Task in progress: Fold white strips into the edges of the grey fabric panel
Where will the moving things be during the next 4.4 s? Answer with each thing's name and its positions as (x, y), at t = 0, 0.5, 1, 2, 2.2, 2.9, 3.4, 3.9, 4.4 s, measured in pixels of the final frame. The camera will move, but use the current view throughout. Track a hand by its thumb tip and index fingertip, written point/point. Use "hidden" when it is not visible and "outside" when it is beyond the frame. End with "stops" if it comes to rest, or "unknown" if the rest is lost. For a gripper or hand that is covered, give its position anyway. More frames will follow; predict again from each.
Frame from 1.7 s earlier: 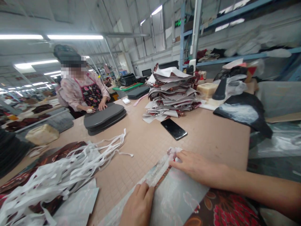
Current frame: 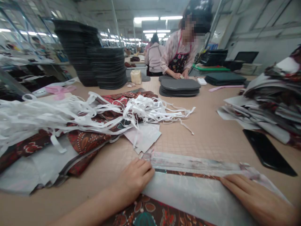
grey fabric panel with brown floral side: (193, 198) (182, 197) (180, 192) (179, 193) (179, 193) (176, 193) stops
left hand: (151, 176)/(154, 173) (144, 180)/(148, 177) (142, 173)/(143, 171) (144, 171)/(144, 173) (144, 171)/(144, 175) (144, 173)/(143, 175) (143, 173)/(146, 167) (141, 173)/(143, 167) (141, 172)/(142, 169)
right hand: (242, 191)/(222, 182) (158, 179)/(154, 177) (161, 170)/(159, 172) (155, 164)/(152, 170) (154, 165)/(150, 170) (153, 169)/(153, 169) (152, 170)/(150, 172) (151, 179)/(146, 175) (154, 174)/(148, 175)

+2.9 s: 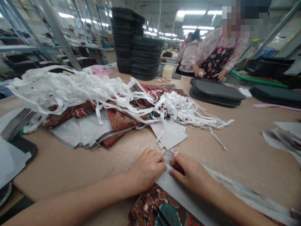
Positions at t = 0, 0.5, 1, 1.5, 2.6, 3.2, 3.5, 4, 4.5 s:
grey fabric panel with brown floral side: (200, 204) (199, 202) (199, 202) (201, 203) (215, 208) (230, 219) (217, 210) (207, 200) (200, 196)
left hand: (166, 168)/(164, 170) (163, 168)/(168, 163) (161, 167)/(166, 162) (162, 167)/(164, 164) (177, 173)/(178, 174) (184, 203)/(187, 194) (166, 166)/(168, 150) (166, 167)/(170, 150) (164, 164)/(164, 167)
right hand: (173, 169)/(174, 169) (175, 169)/(171, 171) (174, 177)/(167, 172) (177, 174)/(169, 172) (188, 181)/(188, 184) (183, 174)/(179, 177) (178, 166)/(174, 170) (175, 161)/(172, 160) (170, 159)/(169, 165)

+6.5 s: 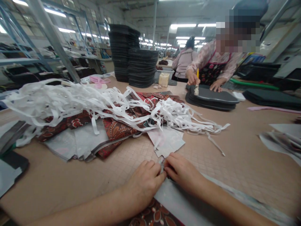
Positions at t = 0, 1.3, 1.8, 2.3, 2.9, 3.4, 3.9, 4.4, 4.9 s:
grey fabric panel with brown floral side: (198, 208) outside (215, 219) (217, 218) outside outside outside (212, 196) (212, 196)
white fabric strip: hidden hidden hidden hidden hidden hidden hidden (209, 124) (228, 135)
left hand: (161, 179)/(165, 176) (177, 184)/(176, 186) unknown
right hand: (168, 166)/(167, 170) (222, 217)/(220, 213) outside (245, 220)/(240, 219) outside (188, 209)/(173, 187) unknown

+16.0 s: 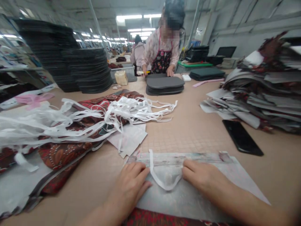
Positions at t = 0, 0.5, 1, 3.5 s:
grey fabric panel with brown floral side: (188, 191) (182, 185) (185, 193) (174, 189)
white fabric strip: (162, 186) (158, 188) (156, 181) (167, 177)
left hand: (147, 181)/(149, 173) (150, 183)/(149, 167) (148, 178)/(150, 171) (133, 178)/(135, 183)
right hand: (188, 173)/(185, 178) (181, 189)/(184, 181) (185, 180)/(184, 180) unknown

